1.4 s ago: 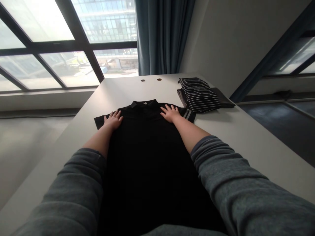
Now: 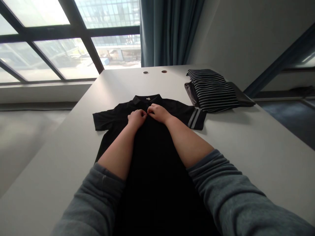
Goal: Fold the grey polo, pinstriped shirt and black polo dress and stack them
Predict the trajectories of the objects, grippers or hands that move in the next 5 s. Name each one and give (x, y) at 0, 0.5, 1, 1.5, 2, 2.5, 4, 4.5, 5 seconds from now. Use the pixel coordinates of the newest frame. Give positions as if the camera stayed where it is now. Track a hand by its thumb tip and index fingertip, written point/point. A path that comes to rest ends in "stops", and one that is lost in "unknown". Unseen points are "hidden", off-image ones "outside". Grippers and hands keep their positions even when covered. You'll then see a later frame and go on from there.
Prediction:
left hand: (146, 115)/(146, 116) (145, 113)/(145, 114) (145, 112)/(145, 113) (145, 114)/(146, 113) (146, 117)/(146, 114) (146, 116)/(145, 114) (145, 114)/(146, 115) (145, 115)/(144, 115) (145, 114)/(144, 109)

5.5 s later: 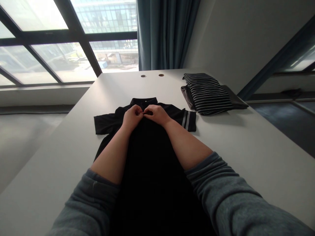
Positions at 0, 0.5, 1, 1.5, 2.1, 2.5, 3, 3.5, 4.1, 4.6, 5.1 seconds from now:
left hand: (141, 114)/(141, 113) (142, 113)/(139, 109) (144, 114)/(140, 113) (141, 114)/(141, 114) (144, 114)/(144, 115) (142, 113)/(142, 113) (143, 115)/(144, 115) (145, 115)/(145, 115) (144, 117)/(147, 115) (145, 119)/(146, 117) (143, 119)/(143, 120)
right hand: (145, 115)/(144, 115) (145, 114)/(143, 114) (145, 115)/(145, 114) (145, 119)/(144, 118) (147, 114)/(144, 111) (148, 113)/(146, 114) (147, 114)/(145, 115) (148, 114)/(146, 114) (152, 115)/(149, 116) stops

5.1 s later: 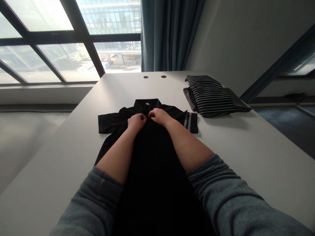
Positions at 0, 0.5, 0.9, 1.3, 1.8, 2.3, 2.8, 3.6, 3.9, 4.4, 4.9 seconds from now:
black polo dress: (153, 168) (154, 172) (161, 206) (160, 224) (158, 219) (159, 220) stops
left hand: (146, 119)/(146, 120) (149, 115)/(149, 114) (153, 142)/(153, 142) (154, 157)/(153, 156) (152, 156)/(152, 156) (151, 155)/(152, 154) (149, 154)/(151, 154) (149, 153)/(149, 154) (149, 154)/(149, 155) stops
right hand: (152, 118)/(148, 118) (153, 114)/(149, 112) (160, 139)/(155, 140) (157, 153)/(154, 156) (155, 151)/(154, 147) (156, 152)/(154, 151) (155, 155)/(150, 150) (154, 155)/(150, 149) (155, 155)/(151, 151) (155, 155)/(152, 152) (155, 155)/(150, 153)

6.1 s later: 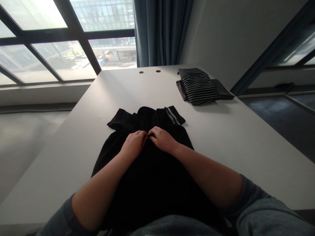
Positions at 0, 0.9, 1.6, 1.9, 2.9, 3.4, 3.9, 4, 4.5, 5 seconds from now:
left hand: (145, 137)/(147, 137) (145, 137)/(145, 138) (145, 138)/(144, 140) (146, 136)/(143, 139) (145, 135)/(143, 136) (146, 135)/(145, 137) (140, 135)/(144, 131) (137, 135)/(145, 129) (136, 129)/(136, 131) (136, 126)/(136, 129)
right hand: (151, 137)/(148, 136) (151, 138)/(148, 137) (152, 139)/(148, 137) (151, 138)/(149, 136) (151, 135)/(148, 134) (149, 134)/(147, 133) (149, 137)/(148, 136) (149, 141)/(147, 141) (153, 131)/(152, 129) (155, 128)/(154, 126)

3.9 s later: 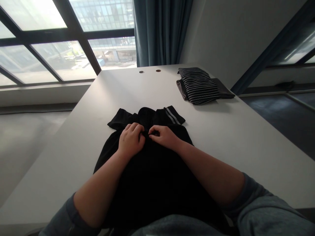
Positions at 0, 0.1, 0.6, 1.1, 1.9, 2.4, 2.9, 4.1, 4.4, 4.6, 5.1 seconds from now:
left hand: (140, 135)/(145, 131) (138, 135)/(146, 128) (136, 129)/(137, 131) (137, 126)/(137, 129) (143, 133)/(144, 132) (143, 133)/(144, 131) (145, 132)/(148, 132) (146, 133)/(146, 136) (145, 137)/(148, 134) (144, 133)/(144, 130) (141, 133)/(143, 132)
right hand: (150, 137)/(148, 136) (150, 141)/(148, 141) (153, 131)/(153, 128) (156, 127)/(154, 126) (152, 135)/(149, 134) (152, 136)/(148, 135) (150, 133)/(151, 131) (153, 132)/(151, 131) (154, 131)/(154, 132) (155, 135)/(154, 136) (152, 136)/(148, 138)

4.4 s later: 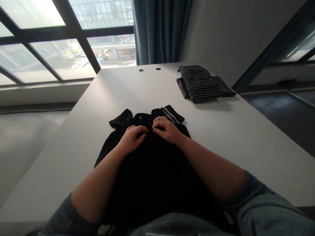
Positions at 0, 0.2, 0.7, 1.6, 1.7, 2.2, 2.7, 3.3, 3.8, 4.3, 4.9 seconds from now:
right hand: (154, 130)/(154, 130) (155, 133)/(154, 134) (152, 135)/(148, 137) (149, 132)/(147, 133) (149, 132)/(147, 132) (150, 135)/(150, 134) (151, 136)/(152, 136) (152, 135)/(149, 135) (152, 134)/(148, 135) stops

